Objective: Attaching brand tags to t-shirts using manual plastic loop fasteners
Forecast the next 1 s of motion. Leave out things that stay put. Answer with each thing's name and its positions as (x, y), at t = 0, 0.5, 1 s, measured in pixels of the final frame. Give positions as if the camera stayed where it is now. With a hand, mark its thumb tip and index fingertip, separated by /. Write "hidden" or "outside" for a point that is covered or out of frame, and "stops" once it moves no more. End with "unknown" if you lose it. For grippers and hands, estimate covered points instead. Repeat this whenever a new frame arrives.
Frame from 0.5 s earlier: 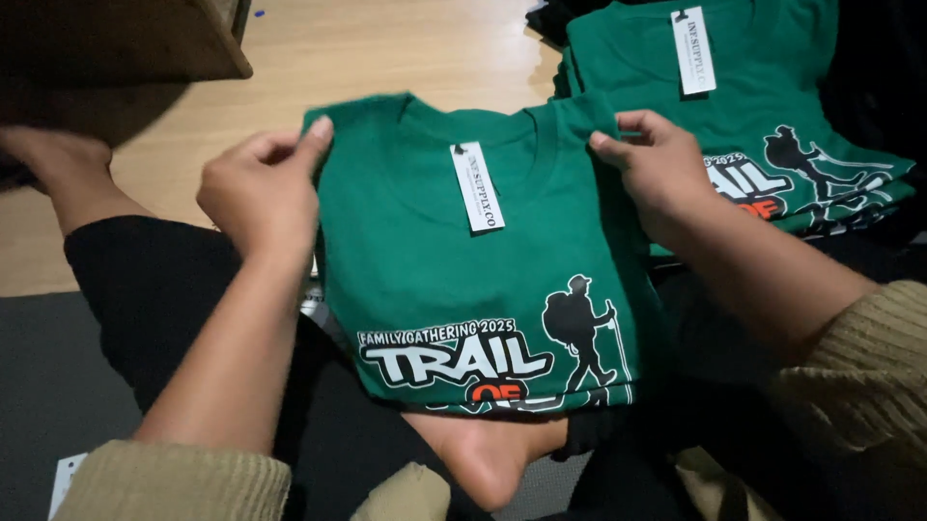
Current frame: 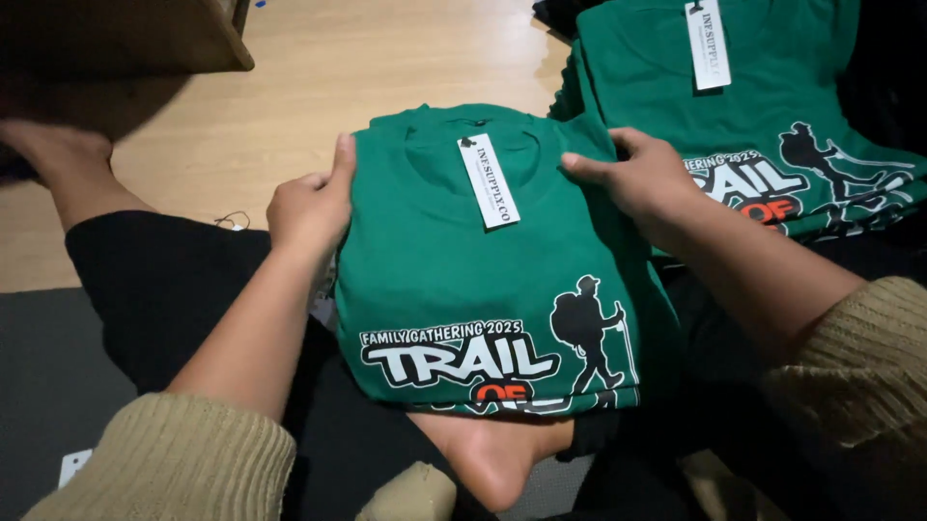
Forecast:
bunch of folded green printed t-shirts with tag: (495, 266) (498, 262) (493, 246)
left hand: (357, 143)/(352, 189) (375, 165)/(354, 173) (344, 124)/(325, 119)
right hand: (550, 165)/(580, 146) (556, 166)/(564, 141) (585, 134)/(592, 99)

